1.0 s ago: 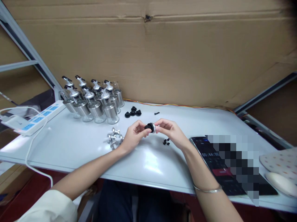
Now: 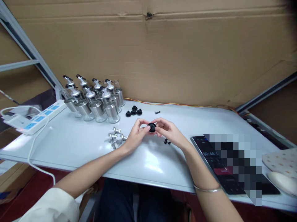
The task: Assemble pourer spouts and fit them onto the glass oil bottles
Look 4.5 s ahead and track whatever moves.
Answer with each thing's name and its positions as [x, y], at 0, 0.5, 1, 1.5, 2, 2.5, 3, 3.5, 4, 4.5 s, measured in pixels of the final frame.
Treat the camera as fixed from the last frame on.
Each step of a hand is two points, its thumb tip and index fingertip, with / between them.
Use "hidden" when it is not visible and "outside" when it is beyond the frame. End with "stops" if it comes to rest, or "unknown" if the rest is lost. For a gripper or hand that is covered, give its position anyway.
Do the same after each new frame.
left hand: [151, 126]/[147, 125] [154, 128]/[150, 124] [156, 132]/[149, 132] [156, 134]/[148, 132] [152, 135]/[148, 133] [153, 130]/[149, 131] [150, 137]/[149, 132] [150, 131]/[150, 124] [153, 132]/[156, 125] [153, 136]/[160, 129]
right hand: [153, 128]/[152, 125] [153, 128]/[154, 127] [153, 133]/[155, 130] [154, 136]/[155, 131] [153, 137]/[155, 132] [151, 132]/[155, 131] [152, 138]/[154, 131] [153, 131]/[153, 124] [152, 127]/[151, 127] [152, 131]/[156, 128]

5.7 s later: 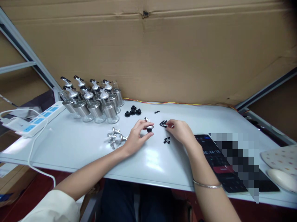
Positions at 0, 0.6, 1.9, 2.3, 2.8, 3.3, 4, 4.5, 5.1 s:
silver pourer spout with black stopper: [148, 126] [150, 127] [153, 130] [149, 124] [150, 125] [150, 125] [152, 128] [159, 119] [163, 117]
black spout lever: [165, 125] [163, 122] [155, 122] [150, 118] [151, 119] [151, 120] [153, 120] [160, 111] [164, 108]
left hand: [153, 133]/[155, 125] [153, 135]/[150, 119] [155, 138]/[154, 119] [152, 132]/[148, 115] [153, 134]/[149, 117] [153, 133]/[149, 117] [154, 135]/[153, 117] [69, 100]/[60, 92] unknown
right hand: [169, 128]/[165, 126] [166, 123]/[166, 124] [158, 121]/[158, 124] [152, 129]/[149, 116] [151, 128]/[150, 120] [152, 127]/[149, 122] [151, 131]/[148, 122] [158, 120]/[155, 112] [162, 116]/[161, 108]

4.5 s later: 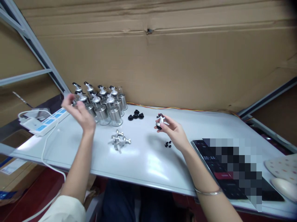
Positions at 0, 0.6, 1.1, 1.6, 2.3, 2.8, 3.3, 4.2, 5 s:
silver pourer spout with black stopper: [160, 123] [165, 121] [179, 116] [170, 117] [169, 114] [162, 122] [162, 124] [161, 124] [160, 126]
black spout lever: [161, 116] [166, 113] [182, 110] [171, 111] [172, 105] [166, 113] [167, 115] [165, 115] [163, 117]
glass oil bottle with steel sleeve: hidden hidden [123, 111] [150, 136] [153, 139] stops
right hand: [160, 124]/[157, 116] [163, 121]/[163, 113] [176, 114]/[173, 114] [171, 118]/[169, 119] [169, 131]/[169, 113] [154, 135]/[161, 123] [153, 135]/[161, 125] [153, 136]/[160, 125] [153, 136]/[158, 128]

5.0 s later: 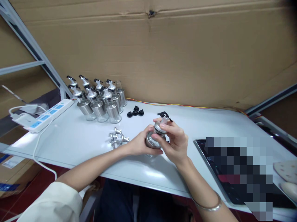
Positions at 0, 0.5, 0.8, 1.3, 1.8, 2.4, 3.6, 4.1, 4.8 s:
silver pourer spout with black stopper: [161, 126] [160, 128] [160, 128] [163, 121] [100, 104] [62, 93] [64, 89] stops
black spout lever: [165, 116] [163, 120] [163, 120] [165, 113] [97, 96] [58, 86] [60, 84] stops
glass oil bottle with steel sleeve: [153, 140] [153, 140] [153, 140] [156, 137] [108, 122] [69, 110] [74, 105] stops
bare silver pourer spout: [118, 131] [118, 131] [118, 131] [118, 131] [118, 131] [118, 131] [118, 131] [116, 129] [155, 133]
right hand: [153, 135]/[159, 127] [154, 135]/[155, 132] [154, 134]/[154, 133] [159, 135]/[168, 122] [178, 123]/[185, 116] [174, 119]/[177, 115] [166, 121]/[165, 118] [166, 121]/[163, 120] [157, 129]/[154, 129]

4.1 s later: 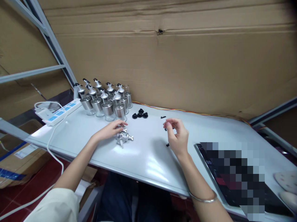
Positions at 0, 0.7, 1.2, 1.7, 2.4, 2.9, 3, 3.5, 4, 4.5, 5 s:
bare silver pourer spout: [122, 128] [158, 133] [156, 132] [156, 136] [157, 138] [158, 138] [158, 139] [157, 138] [157, 140] [157, 142] [158, 146]
small black spout cap: hidden hidden hidden hidden [171, 141] [163, 133] [162, 134] [160, 135] [161, 136] [161, 141] [163, 145]
left hand: [124, 127]/[127, 127] [161, 138]/[157, 136] [159, 144]/[159, 137] [160, 149]/[162, 143] [159, 150]/[161, 144] [159, 149]/[161, 145] [159, 149]/[161, 145] [159, 149]/[160, 146] [154, 147]/[158, 148] [151, 151]/[157, 152] [151, 157]/[158, 157]
right hand: [168, 123]/[166, 122] [160, 129]/[157, 129] [157, 131]/[153, 129] [163, 128]/[158, 129] [175, 142]/[172, 142] [163, 134]/[162, 134] [162, 135]/[159, 134] [161, 135]/[155, 134] [160, 138]/[157, 134] [159, 143]/[154, 139] [164, 146]/[154, 141]

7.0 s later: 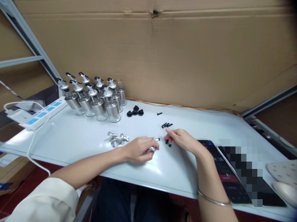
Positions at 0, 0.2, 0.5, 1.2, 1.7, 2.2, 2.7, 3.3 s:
bare silver pourer spout: [154, 144] [154, 144] [155, 143] [156, 146] [156, 139] [153, 137] [155, 135] [156, 133]
left hand: [151, 151]/[156, 152] [151, 151]/[156, 152] [151, 151]/[157, 152] [150, 152]/[159, 152] [153, 147]/[159, 142] [153, 144]/[152, 137] [156, 148]/[155, 139] [151, 138]/[151, 128]
right hand: [165, 129]/[165, 142] [164, 130]/[166, 144] [163, 128]/[165, 139] [159, 143]/[155, 142] [159, 137]/[157, 136] [164, 127]/[155, 127] [158, 130]/[156, 131] [157, 129]/[160, 131]

